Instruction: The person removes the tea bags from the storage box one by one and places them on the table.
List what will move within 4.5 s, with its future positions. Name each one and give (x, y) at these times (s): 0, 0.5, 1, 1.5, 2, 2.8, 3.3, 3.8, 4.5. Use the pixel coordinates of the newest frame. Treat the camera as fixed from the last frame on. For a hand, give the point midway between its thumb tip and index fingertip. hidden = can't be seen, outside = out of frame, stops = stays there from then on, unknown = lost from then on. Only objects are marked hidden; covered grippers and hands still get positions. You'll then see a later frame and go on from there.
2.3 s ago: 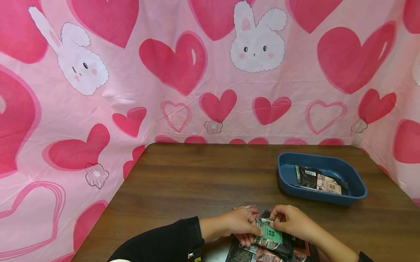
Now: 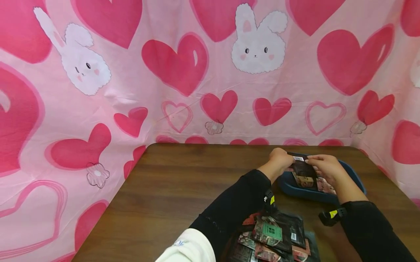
black tea bag with barcode: (303, 167) (291, 178) (280, 222) (276, 238) stops
black tea bag with barcode: hidden hidden hidden hidden hidden hidden (309, 180) (303, 177) (278, 226)
left hand: (292, 160) (279, 169) (265, 214) (260, 228) (262, 209) (302, 187) (297, 175) (286, 164) (261, 215)
right hand: (305, 159) (296, 170) (281, 212) (277, 229) (288, 215) (305, 189) (310, 179) (306, 166) (281, 218)

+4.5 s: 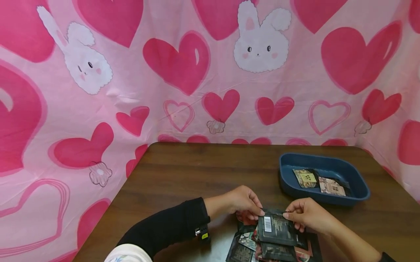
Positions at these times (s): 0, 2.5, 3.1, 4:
black tea bag with barcode: (277, 229) (278, 220) stops
yellow-label tea bag: (307, 179) (310, 167) (294, 168) (276, 226)
right hand: (282, 219) (319, 160) (304, 160) (281, 219)

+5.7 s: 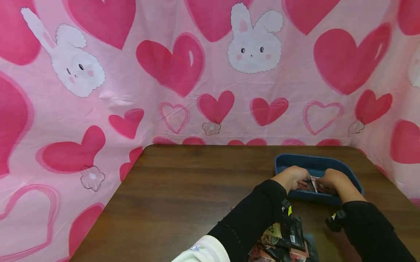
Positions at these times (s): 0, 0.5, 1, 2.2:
pink floral tea bag: (318, 184) (311, 185) (309, 174) (275, 237)

